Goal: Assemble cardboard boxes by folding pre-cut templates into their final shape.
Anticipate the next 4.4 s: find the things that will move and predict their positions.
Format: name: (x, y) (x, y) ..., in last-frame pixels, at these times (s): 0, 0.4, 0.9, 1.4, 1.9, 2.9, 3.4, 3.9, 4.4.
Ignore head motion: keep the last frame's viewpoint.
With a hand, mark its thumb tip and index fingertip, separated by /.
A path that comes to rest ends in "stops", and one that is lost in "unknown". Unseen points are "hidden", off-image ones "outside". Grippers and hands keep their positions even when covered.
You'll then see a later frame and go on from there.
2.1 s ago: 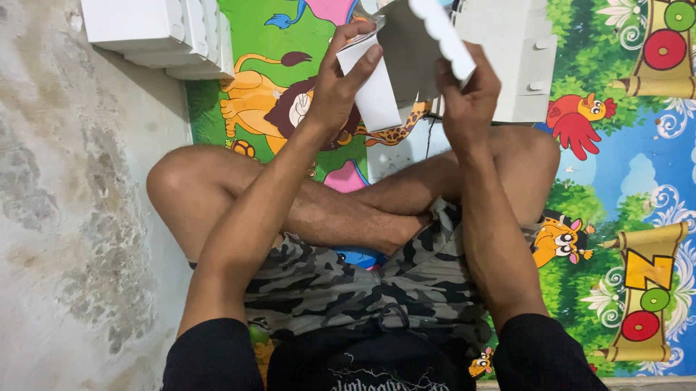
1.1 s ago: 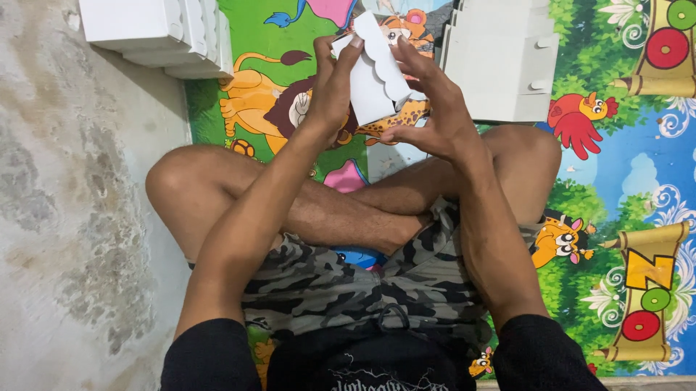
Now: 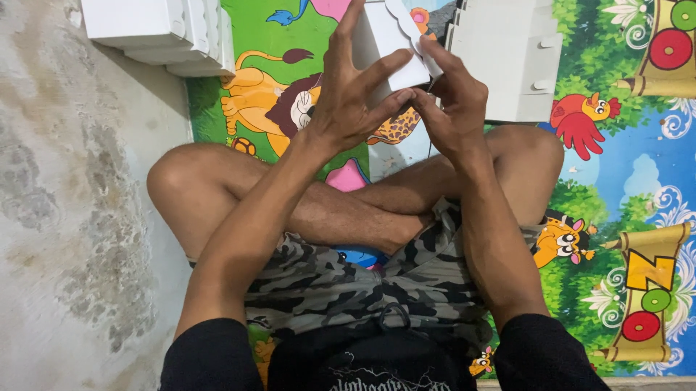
white scalloped cardboard box: (389, 49) (385, 49) (389, 48) (376, 49) (430, 52) (390, 59) (408, 64) (398, 73) (418, 60)
left hand: (413, 88)/(410, 55) (411, 84)/(401, 60) (411, 102)/outside (413, 83)/(380, 25) (439, 132)/(435, 70) (352, 55)/(332, 3) (379, 68)/(356, 22) (365, 53)/(343, 10) (385, 69)/(365, 22)
right hand: (408, 86)/(425, 45) (405, 87)/(417, 47) (409, 84)/(433, 33) (410, 81)/(415, 56) (461, 49)/(458, 27) (423, 69)/(441, 29) (452, 60)/(453, 25) (434, 65)/(452, 24) (460, 57)/(463, 20)

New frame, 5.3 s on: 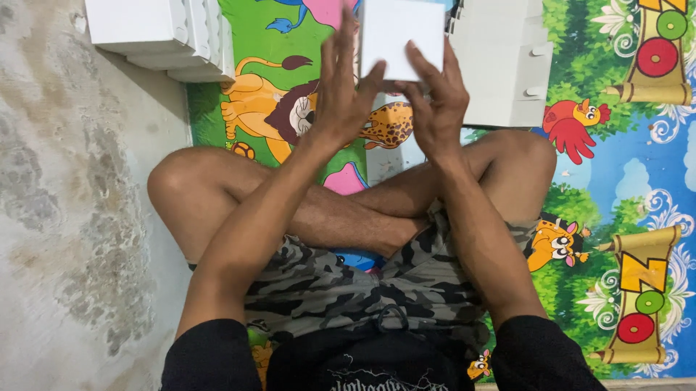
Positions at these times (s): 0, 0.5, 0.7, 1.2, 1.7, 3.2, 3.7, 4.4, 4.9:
white scalloped cardboard box: (402, 41) (412, 37) (410, 37) (412, 34) (416, 41) (399, 76) (401, 82) stops
left hand: (381, 62)/(343, 6) (376, 71)/(386, 44) (382, 73)/(392, 50) (383, 71)/(388, 45) (378, 65)/(382, 43) (369, 66)/(348, 18) (377, 64)/(371, 20) (394, 81)/(402, 65) (393, 79)/(402, 73)
right hand: (401, 77)/(414, 46) (410, 76)/(418, 46) (414, 74)/(412, 51) (418, 72)/(412, 51) (429, 68)/(475, 25) (439, 72)/(444, 35) (419, 77)/(422, 54) (419, 84)/(417, 62) (418, 85)/(415, 71)

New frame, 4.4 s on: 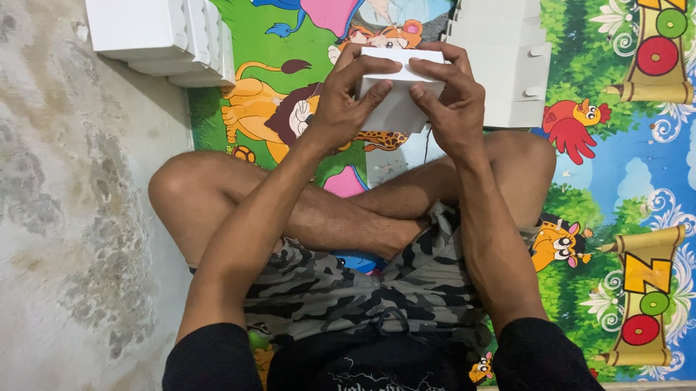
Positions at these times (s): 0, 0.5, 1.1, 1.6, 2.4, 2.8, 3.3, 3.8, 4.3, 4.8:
white scalloped cardboard box: (398, 87) (398, 88) (403, 84) (400, 79) (401, 79) (416, 72) (397, 61) (379, 72) (399, 98) (398, 97)
left hand: (390, 83)/(398, 67) (390, 82)/(399, 76) (388, 71)/(364, 18) (365, 71)/(359, 32) (366, 71)/(356, 32) (385, 80)/(366, 38) (364, 71)/(348, 28) (365, 61)/(334, 5) (393, 95)/(391, 48) (386, 85)/(379, 48)
right hand: (415, 86)/(413, 64) (414, 87)/(411, 73) (440, 69)/(434, 47) (437, 73)/(461, 35) (436, 78)/(460, 38) (456, 69)/(471, 38) (428, 72)/(437, 34) (389, 95)/(431, 32) (412, 96)/(408, 68) (420, 87)/(426, 47)

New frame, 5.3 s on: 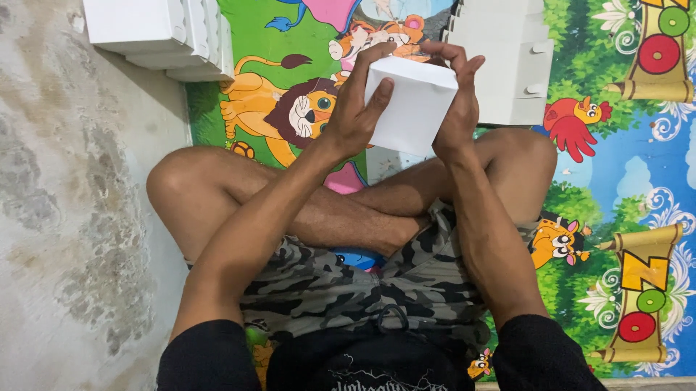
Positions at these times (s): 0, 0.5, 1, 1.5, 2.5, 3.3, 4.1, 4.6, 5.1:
white scalloped cardboard box: (410, 104) (410, 99) (400, 94) (400, 93) (385, 81) (420, 51) (401, 31) (315, 10) hidden
left hand: (389, 79)/(392, 47) (393, 85)/(392, 52) (374, 59)/(383, 53) (369, 61)/(371, 55) (355, 50)/(342, 33) (409, 81)/(390, 23) (383, 59)/(349, 14) (294, 5)/outside unknown
right hand: (481, 62)/(425, 49) (470, 54)/(421, 60) (426, 73)/(423, 55) (449, 53)/(433, 48) (424, 72)/(425, 35) (457, 53)/(462, 28) (423, 62)/(441, 32) (401, 80)/(403, 56) (391, 91)/(397, 66)

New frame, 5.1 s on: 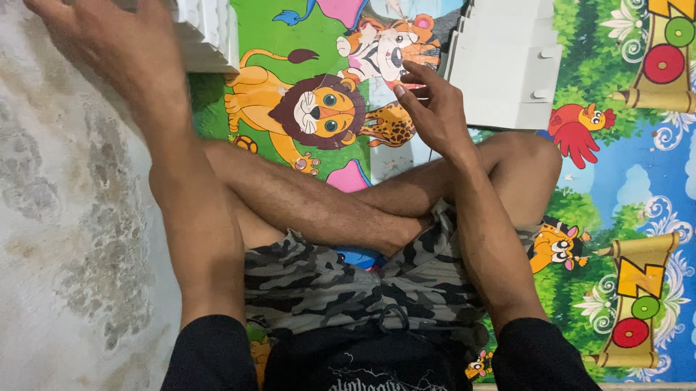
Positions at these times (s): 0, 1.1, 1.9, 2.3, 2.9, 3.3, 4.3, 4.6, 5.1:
pre-cut cardboard box template: (506, 63) (506, 63) (506, 63) (504, 57) (500, 57) (515, 55) (377, 67) (355, 73) (410, 72)
right hand: (397, 88)/(403, 62) (445, 70)/(464, 79) (492, 86)/(488, 57) (487, 78)/(487, 67) (543, 48)/(555, 44) (596, 50)/(614, 49) (392, 91)/(375, 75) (331, 144)/(328, 113) (465, 67)/(469, 39)

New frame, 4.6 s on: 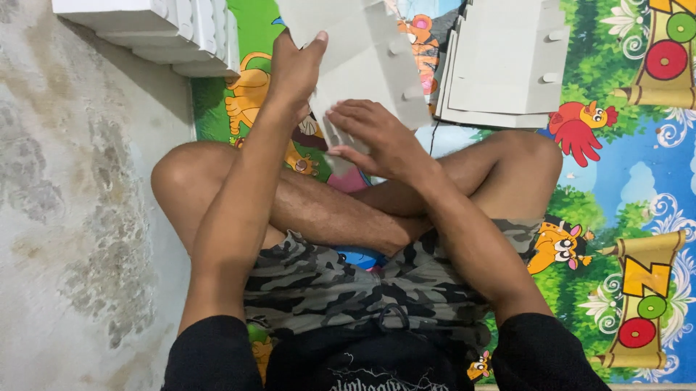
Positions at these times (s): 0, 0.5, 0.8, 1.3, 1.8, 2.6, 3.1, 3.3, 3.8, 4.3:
pre-cut cardboard box template: (359, 71) (413, 70) (399, 88) (386, 91) (392, 89) (391, 94) stops
left hand: (324, 32)/(325, 27) (382, 88)/(374, 81) (396, 67)/(365, 47) (391, 63)/(385, 76) (397, 72)/(394, 71) (397, 82)/(403, 76) (403, 82)/(405, 77) (407, 85)/(415, 76) (408, 85)/(407, 84) (403, 83)/(401, 82)
right hand: (334, 143)/(331, 111) (469, 66)/(473, 38) (445, 65)/(447, 49) (409, 78)/(411, 73) (421, 77)/(422, 72) (417, 77)/(417, 73) (416, 76)/(417, 73) (422, 73)/(422, 71) (418, 75)/(419, 72) (414, 76)/(416, 72)

